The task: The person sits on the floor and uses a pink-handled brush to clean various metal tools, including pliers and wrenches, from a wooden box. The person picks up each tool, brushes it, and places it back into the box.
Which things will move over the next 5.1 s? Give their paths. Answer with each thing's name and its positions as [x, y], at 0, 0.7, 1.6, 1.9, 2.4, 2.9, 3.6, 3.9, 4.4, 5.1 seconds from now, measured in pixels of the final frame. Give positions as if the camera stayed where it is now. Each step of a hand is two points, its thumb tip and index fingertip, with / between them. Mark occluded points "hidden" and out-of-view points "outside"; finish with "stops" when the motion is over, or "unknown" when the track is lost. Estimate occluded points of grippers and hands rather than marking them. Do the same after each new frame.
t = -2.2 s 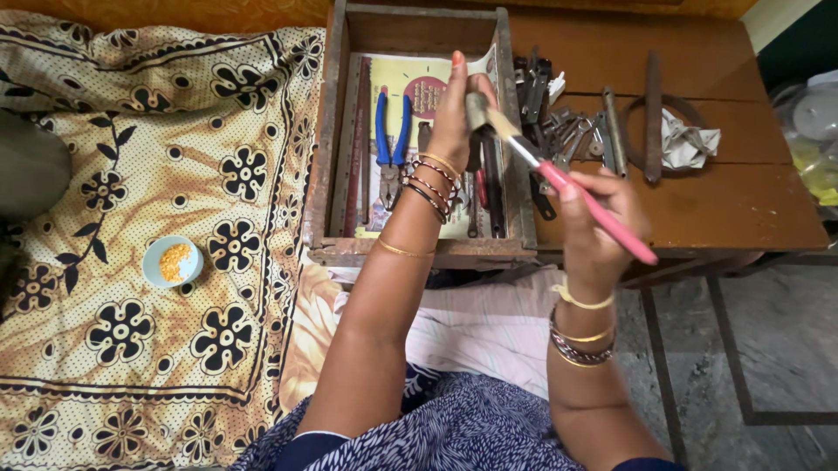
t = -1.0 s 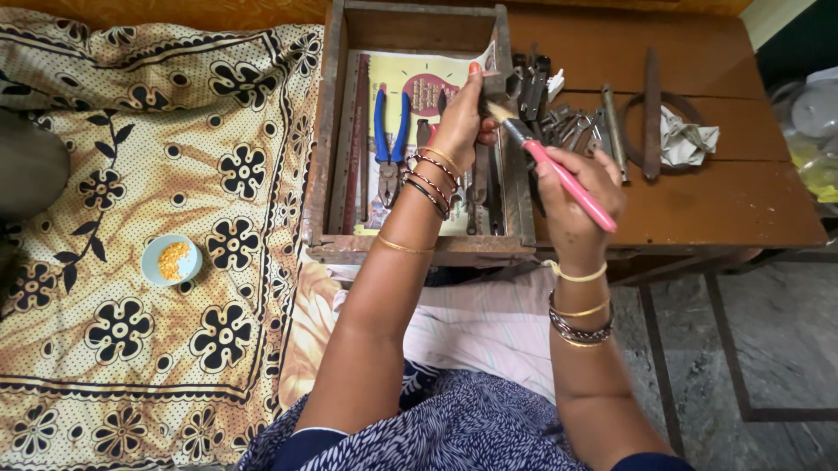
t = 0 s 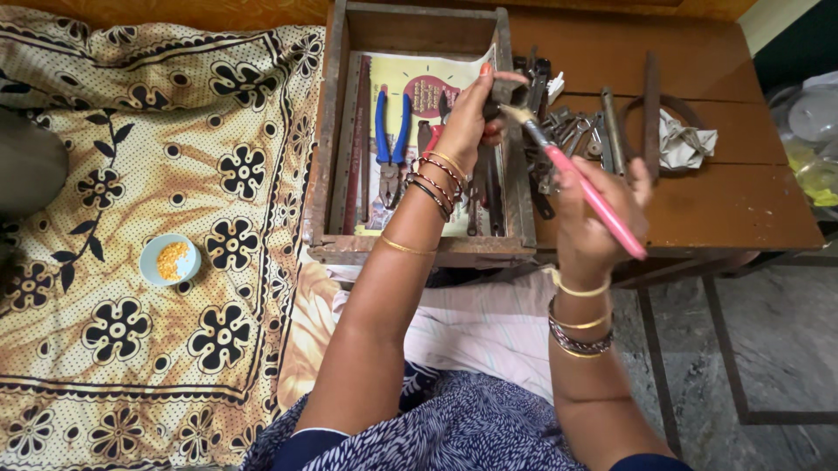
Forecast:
pink-handled paint brush: [571, 177] [575, 182] [566, 185] [603, 198] [628, 183] [601, 191] [597, 169] [559, 183] [522, 171] [538, 233]
metal socket wrench: [500, 99] [485, 107] [501, 109] [507, 113] [518, 132] [513, 127] [485, 104] [482, 108] [480, 122] [466, 124]
left hand: [484, 71]/[518, 83] [470, 58]/[520, 72] [491, 72]/[516, 94] [494, 74]/[517, 103] [517, 90]/[528, 125] [503, 78]/[520, 109] [456, 57]/[492, 91] [450, 58]/[497, 91] [443, 56]/[507, 80] [411, 55]/[461, 86]
right hand: [565, 169]/[573, 163] [561, 187]/[574, 178] [553, 200]/[564, 188] [587, 201]/[601, 195] [617, 174]/[623, 175] [586, 189]/[594, 185] [603, 173]/[604, 165] [566, 180]/[563, 173] [512, 182]/[525, 167] [529, 243]/[535, 231]

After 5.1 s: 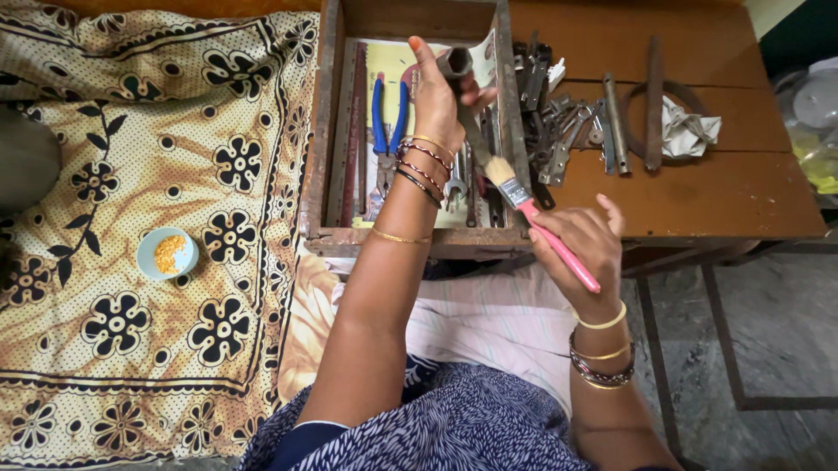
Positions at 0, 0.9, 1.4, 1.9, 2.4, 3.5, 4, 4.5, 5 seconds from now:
pink-handled paint brush: [540, 222] [538, 147] [538, 191] [564, 183] [517, 124] [541, 152] [517, 184] [533, 140] [534, 183]
metal socket wrench: [466, 111] [495, 83] [481, 91] [481, 97] [482, 107] [484, 108] [476, 100] [483, 107] [476, 106]
left hand: [409, 41]/[460, 72] [474, 47]/[489, 37] [470, 47]/[471, 36] [470, 47]/[468, 43] [429, 37]/[472, 18] [466, 44]/[482, 23] [461, 39]/[449, 18] [456, 38]/[482, 20] [443, 38]/[462, 23]
right hand: [530, 232]/[536, 221] [531, 160]/[545, 145] [528, 196]/[536, 188] [559, 189]/[567, 178] [508, 141]/[519, 124] [529, 160]/[535, 146] [507, 191]/[514, 183] [523, 147]/[539, 136] [523, 184]/[527, 178]

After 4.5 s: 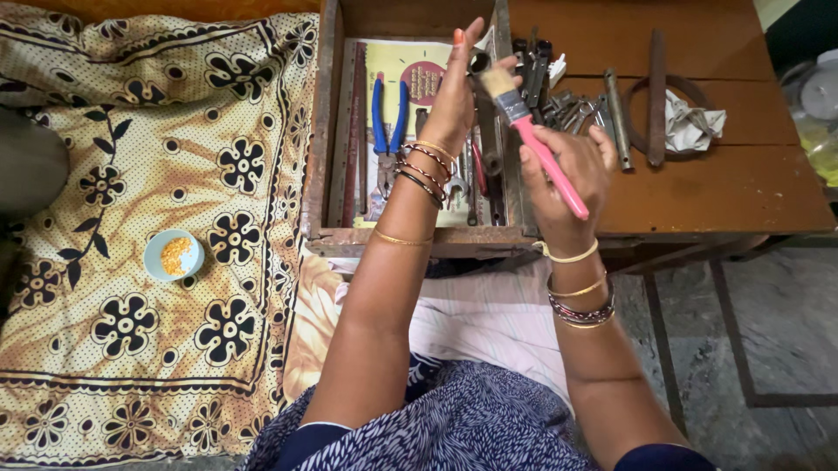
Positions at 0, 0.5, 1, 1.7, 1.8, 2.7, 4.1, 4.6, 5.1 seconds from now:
pink-handled paint brush: [532, 140] [534, 184] [584, 214] [609, 200] [629, 188] [597, 144] [579, 149] [536, 143] [523, 144]
metal socket wrench: [482, 107] [475, 106] [444, 64] [385, 162] [386, 163] [392, 148] stops
metal door hinge: [561, 159] [561, 159] [561, 159] [561, 159] [561, 159] [561, 148] [492, 99] [485, 101] [483, 101]
left hand: [454, 39]/[480, 20] [441, 39]/[461, 23] [454, 60]/[410, 29] [418, 116]/[395, 80] [425, 122]/[395, 80] [503, 101]/[498, 99] [470, 52]/[515, 47] stops
right hand: [522, 148]/[538, 136] [523, 185]/[527, 179] [570, 206]/[577, 205] [605, 198]/[612, 187] [623, 192]/[634, 172] [541, 160]/[575, 139] [569, 173]/[576, 134] [529, 165]/[547, 136] [518, 160]/[532, 138]

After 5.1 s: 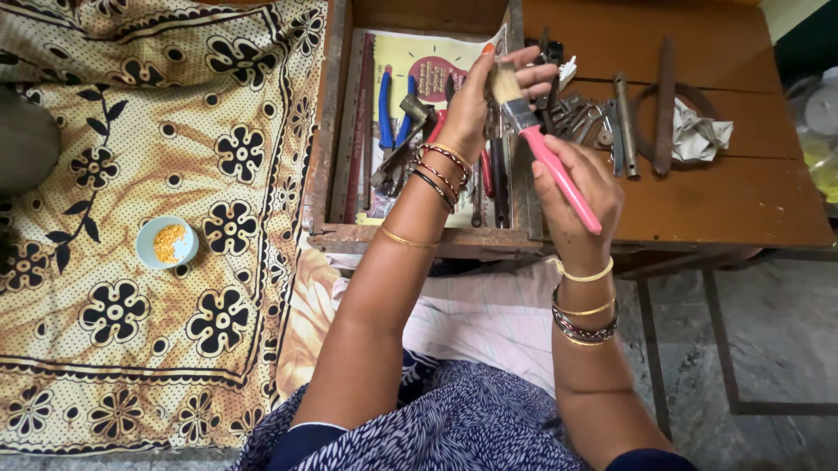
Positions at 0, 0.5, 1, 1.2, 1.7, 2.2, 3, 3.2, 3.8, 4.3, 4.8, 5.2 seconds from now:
pink-handled paint brush: [542, 148] [561, 207] [549, 157] [548, 196] [556, 146] [561, 193] [540, 220] [559, 221] [586, 165] [542, 130] [541, 215] [547, 145]
left hand: [485, 50]/[536, 50] [483, 43]/[534, 47] [490, 48]/[544, 50] [486, 45]/[539, 48] [493, 49]/[547, 57] [477, 39]/[543, 48] [474, 56]/[525, 51] [473, 60]/[510, 51] [495, 59]/[514, 60] [473, 48]/[525, 43] [478, 47]/[522, 39] [470, 46]/[537, 51]
right hand: [536, 164]/[552, 142] [557, 210]/[568, 189] [543, 169]/[557, 149] [543, 204]/[555, 186] [550, 160]/[566, 140] [553, 197]/[568, 178] [534, 225]/[545, 209] [561, 221]/[568, 203] [589, 178]/[602, 163] [535, 138]/[555, 130] [530, 212]/[550, 208] [536, 152]/[553, 137]

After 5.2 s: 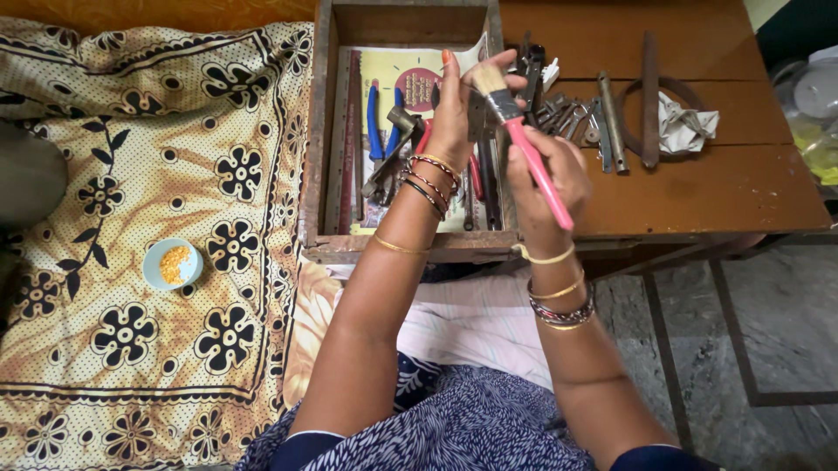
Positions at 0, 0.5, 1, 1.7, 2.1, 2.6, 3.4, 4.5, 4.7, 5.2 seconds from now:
pink-handled paint brush: [522, 144] [543, 198] [511, 179] [505, 163] [548, 180] [512, 201] [522, 211] [522, 155] [521, 201] [545, 166]
left hand: [444, 54]/[511, 54] [441, 48]/[504, 47] [449, 54]/[500, 50] [446, 52]/[503, 53] [459, 56]/[502, 49] [456, 58]/[498, 49] [452, 53]/[491, 45] [462, 62]/[494, 48] [448, 55]/[470, 57] [441, 54]/[498, 60]
right hand: [512, 152]/[528, 136] [532, 190]/[541, 181] [502, 182]/[513, 170] [496, 169]/[507, 156] [539, 185]/[549, 170] [504, 203]/[512, 192] [513, 204]/[524, 194] [512, 160]/[523, 148] [508, 197]/[518, 190] [540, 170]/[553, 155]

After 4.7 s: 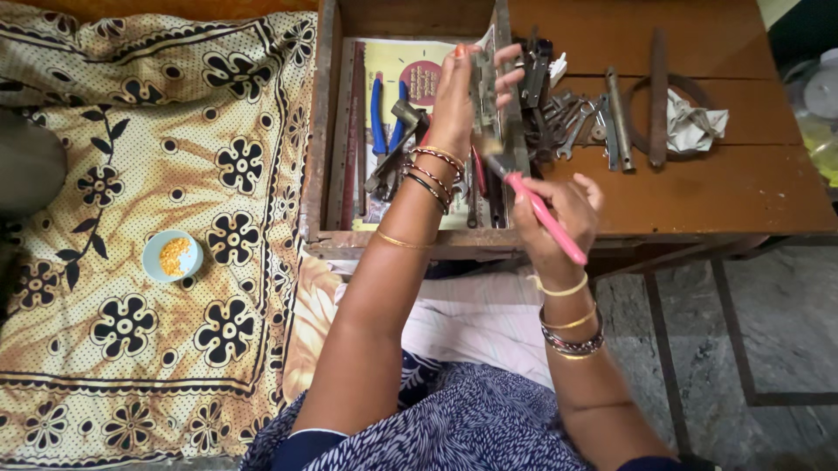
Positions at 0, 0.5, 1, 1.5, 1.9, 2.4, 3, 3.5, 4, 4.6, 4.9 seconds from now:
pink-handled paint brush: [529, 199] [554, 163] [516, 157] [561, 179] [529, 184] [526, 148] [553, 182] [534, 218] [528, 175] [525, 158] [520, 193]
metal door hinge: [483, 88] [476, 98] [486, 104] [479, 99] [477, 98] [475, 106] [483, 101] [482, 102] [485, 105] [480, 107] [483, 99]
left hand: [456, 49]/[478, 51] [450, 48]/[507, 55] [464, 47]/[526, 50] [460, 44]/[517, 44] [457, 44]/[515, 40] [457, 46]/[517, 50] [458, 43]/[523, 46] [471, 48]/[515, 47] [472, 51]/[525, 54] stops
right hand: [516, 194]/[525, 187] [550, 167]/[562, 152] [506, 167]/[522, 152] [552, 182]/[561, 169] [517, 188]/[528, 174] [517, 156]/[530, 141] [545, 184]/[555, 172] [520, 215]/[528, 200] [516, 183]/[529, 169] [516, 168]/[531, 151] [511, 198]/[520, 186]

